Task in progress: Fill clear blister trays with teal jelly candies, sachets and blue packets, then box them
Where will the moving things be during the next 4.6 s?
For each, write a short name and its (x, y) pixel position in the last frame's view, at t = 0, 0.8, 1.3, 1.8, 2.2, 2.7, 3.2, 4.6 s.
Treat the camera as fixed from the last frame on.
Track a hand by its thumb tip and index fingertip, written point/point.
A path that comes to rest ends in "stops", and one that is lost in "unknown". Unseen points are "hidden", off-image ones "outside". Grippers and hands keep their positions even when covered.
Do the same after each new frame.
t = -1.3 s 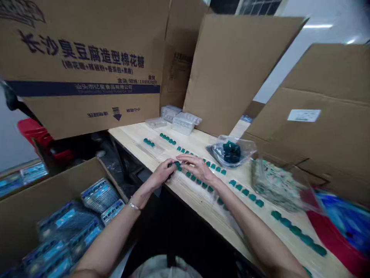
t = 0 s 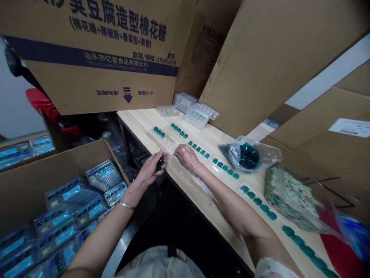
handful of teal jelly candies: (160, 163) (172, 160) (172, 153) (174, 154) (175, 155) (159, 160) (164, 159) (159, 158)
teal jelly candy: hidden (175, 152) (181, 148) (182, 151) (186, 150) (209, 138) hidden hidden
left hand: (164, 151)/(168, 155) (170, 143)/(179, 154) (182, 151)/(180, 149) (180, 153)/(180, 151) (180, 155)/(181, 153) (163, 156)/(161, 159) (172, 152)/(174, 153) (166, 149)/(165, 151)
right hand: (174, 152)/(175, 156) (177, 154)/(176, 152) (182, 151)/(181, 146) (183, 153)/(185, 152) (188, 148)/(190, 148) (209, 136)/(211, 136) (178, 150)/(177, 148) (174, 147)/(172, 146)

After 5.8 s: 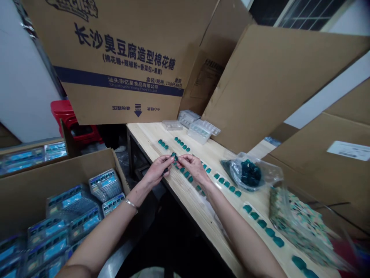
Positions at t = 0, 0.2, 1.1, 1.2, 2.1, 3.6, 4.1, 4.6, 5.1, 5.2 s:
handful of teal jelly candies: (169, 162) (171, 162) (172, 157) (161, 150) (177, 165) (167, 167) (156, 168) (155, 163) (159, 159) (160, 160)
teal jelly candy: hidden hidden hidden hidden (185, 162) (174, 164) (172, 153) stops
left hand: (175, 158)/(176, 160) (179, 159)/(178, 161) (177, 154)/(176, 155) (165, 147)/(165, 147) (185, 164)/(184, 164) (178, 167)/(176, 168) (165, 165)/(164, 170) (159, 154)/(163, 158) (167, 156)/(167, 155) (168, 158)/(168, 155)
right hand: (178, 158)/(178, 158) (179, 161)/(178, 158) (183, 164)/(182, 161) (184, 168)/(184, 164) (186, 164)/(184, 164) (177, 169)/(172, 166) (172, 153)/(171, 152) (170, 155)/(170, 152) stops

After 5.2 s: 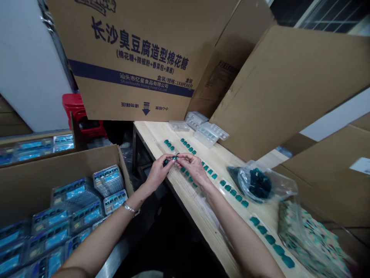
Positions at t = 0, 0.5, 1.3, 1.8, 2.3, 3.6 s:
teal jelly candy: hidden hidden (179, 163) (177, 158) (176, 149) hidden
left hand: (175, 160)/(175, 157) (180, 163)/(180, 162) (179, 165)/(182, 163) (176, 160)/(176, 158) (172, 162)/(172, 161) (162, 149)/(166, 152)
right hand: (178, 159)/(178, 156) (182, 163)/(180, 157) (184, 168)/(180, 158) (179, 159)/(178, 156) (179, 148)/(177, 147) unknown

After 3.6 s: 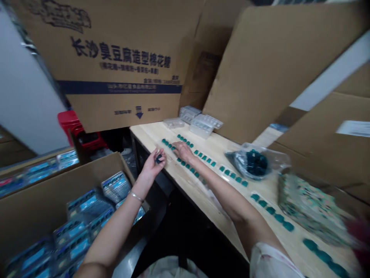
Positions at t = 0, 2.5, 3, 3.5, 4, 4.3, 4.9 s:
thin stack of clear blister trays: (174, 123) (188, 114) (251, 159) (246, 191) (242, 191) (223, 179) (209, 169)
clear blister tray: hidden hidden hidden hidden hidden (237, 187) (231, 155)
left hand: (158, 148)/(162, 150) (189, 121)/(186, 119) (242, 175)/(235, 166) (247, 197)/(226, 161) (244, 198)/(224, 163) (228, 181)/(212, 157) (218, 176)/(203, 151)

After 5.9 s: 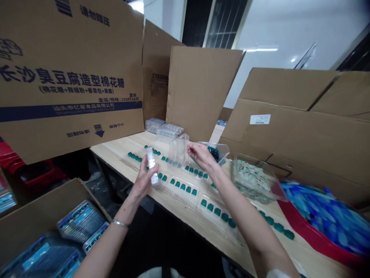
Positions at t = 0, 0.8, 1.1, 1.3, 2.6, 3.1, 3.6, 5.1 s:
thin stack of clear blister trays: (152, 166) (168, 166) (163, 168) (148, 164) (194, 141) (190, 143) hidden hidden
clear blister tray: hidden (172, 166) (173, 169) (175, 157) (180, 146) (180, 146) (180, 146) hidden
left hand: (159, 165)/(151, 153) (174, 171)/(163, 155) (164, 166)/(156, 154) (151, 162)/(146, 153) (152, 141)/(151, 137) (154, 127)/(158, 121) (152, 129)/(157, 123) (151, 124)/(149, 122)
right hand: (189, 145)/(189, 148) (173, 165)/(174, 168) (176, 163)/(176, 166) (181, 154)/(181, 156) (199, 135)/(200, 136) (201, 153)/(199, 154) (190, 152)/(186, 147) (160, 125)/(157, 124)

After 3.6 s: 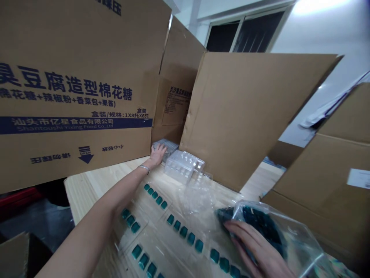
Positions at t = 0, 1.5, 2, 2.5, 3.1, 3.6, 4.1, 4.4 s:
tall stack of clear blister trays: (166, 150) (166, 150) (166, 150) (161, 152) (159, 153) (154, 157) stops
left hand: (159, 157)/(168, 148) (159, 147)/(157, 144) (157, 147)/(155, 145) (155, 145)/(153, 144) (156, 144)/(150, 147) (150, 148)/(146, 145) (154, 153)/(156, 153) (152, 154)/(154, 153)
right hand: (230, 239)/(219, 223) (170, 152)/(167, 149) (170, 152)/(167, 149) (166, 152)/(170, 147) (160, 152)/(166, 150) (159, 152)/(159, 152) stops

